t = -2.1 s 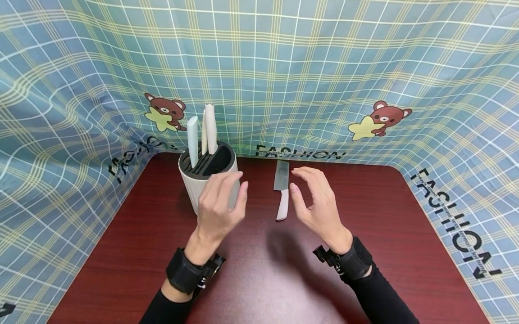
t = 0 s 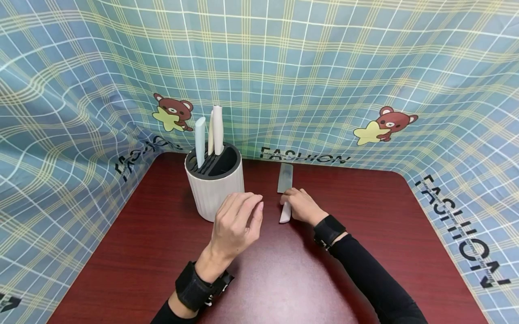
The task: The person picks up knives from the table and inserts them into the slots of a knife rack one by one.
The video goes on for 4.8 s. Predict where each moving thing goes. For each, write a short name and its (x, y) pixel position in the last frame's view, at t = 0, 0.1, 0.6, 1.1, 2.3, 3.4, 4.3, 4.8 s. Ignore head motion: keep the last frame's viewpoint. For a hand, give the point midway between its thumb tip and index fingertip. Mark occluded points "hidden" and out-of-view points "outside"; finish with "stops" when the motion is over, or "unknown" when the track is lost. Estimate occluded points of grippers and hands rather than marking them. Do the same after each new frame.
kitchen knife with pale pink handle: (287, 193) (287, 193) (286, 192) (285, 192) (284, 191) (284, 182) (288, 177) (295, 169)
right hand: (287, 207) (287, 207) (288, 207) (287, 207) (284, 203) (286, 184) (289, 175) (293, 168)

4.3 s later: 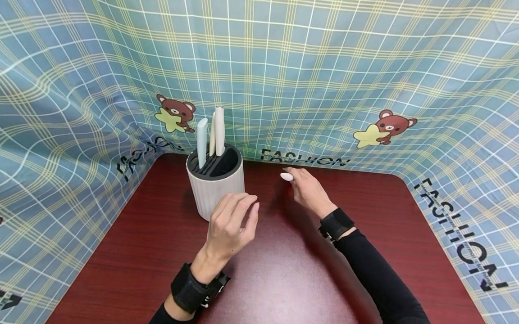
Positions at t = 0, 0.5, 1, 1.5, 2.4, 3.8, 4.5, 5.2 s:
kitchen knife with pale pink handle: (289, 177) (295, 169) (298, 162) (303, 157) (301, 151) (267, 194) (260, 205) (260, 206)
right hand: (289, 176) (294, 170) (296, 166) (299, 160) (297, 154) (268, 191) (267, 200) (268, 202)

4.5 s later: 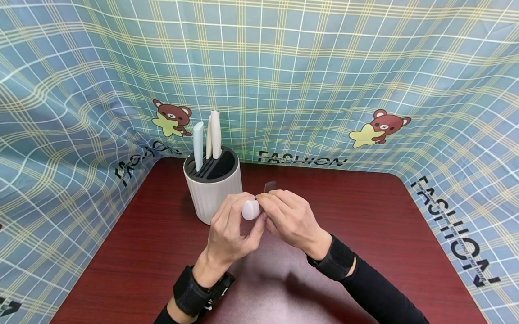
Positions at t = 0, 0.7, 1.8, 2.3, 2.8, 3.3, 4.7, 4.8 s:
kitchen knife with pale pink handle: (255, 206) (255, 207) (247, 195) (227, 183) (213, 161) (202, 146) (192, 146) (192, 145)
left hand: (259, 206) (260, 207) (251, 195) (234, 175) (216, 156) (201, 141) (190, 139) (189, 139)

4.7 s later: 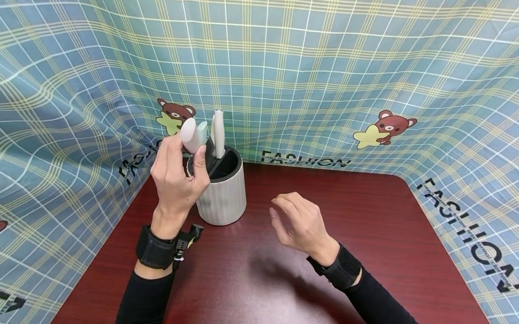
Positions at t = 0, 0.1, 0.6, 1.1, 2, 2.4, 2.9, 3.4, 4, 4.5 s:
kitchen knife with pale pink handle: (197, 145) (197, 145) (192, 145) (195, 145) (203, 143) (205, 145) (208, 146) stops
left hand: (194, 138) (194, 138) (191, 140) (194, 140) (203, 139) (206, 142) (208, 145) (209, 149) stops

